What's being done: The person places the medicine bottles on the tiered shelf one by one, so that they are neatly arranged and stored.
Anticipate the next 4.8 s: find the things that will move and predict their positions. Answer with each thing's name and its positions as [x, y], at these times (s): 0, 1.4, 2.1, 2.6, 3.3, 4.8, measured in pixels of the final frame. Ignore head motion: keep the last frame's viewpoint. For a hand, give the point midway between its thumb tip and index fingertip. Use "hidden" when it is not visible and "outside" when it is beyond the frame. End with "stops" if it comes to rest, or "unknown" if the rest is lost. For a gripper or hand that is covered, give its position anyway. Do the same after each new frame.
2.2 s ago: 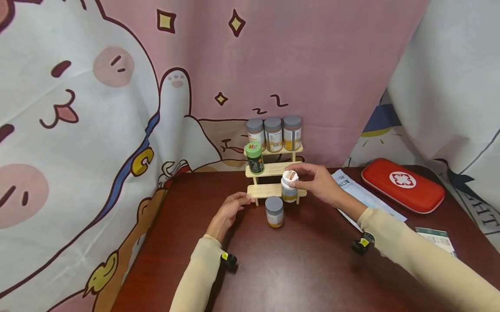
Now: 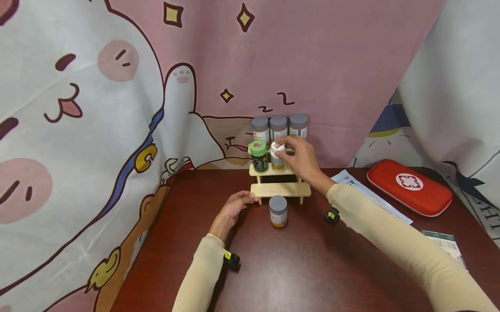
gray-capped medicine bottle: [278, 211] [278, 211] [278, 211] [278, 211] [278, 211] [293, 176]
right hand: [281, 148] [286, 180] [282, 202] [281, 204] [281, 206] [297, 168]

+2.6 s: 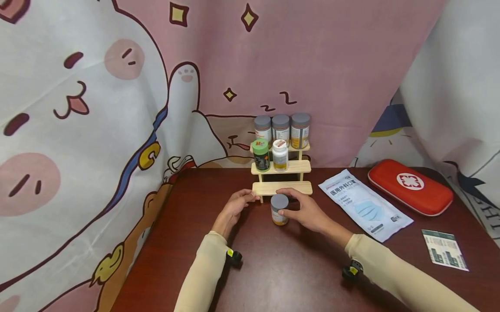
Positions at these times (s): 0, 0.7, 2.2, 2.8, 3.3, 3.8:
gray-capped medicine bottle: [280, 210] [280, 209] [295, 175] [299, 162] [298, 155] [300, 154]
right hand: [283, 202] [283, 204] [299, 166] [304, 153] [303, 146] [305, 146]

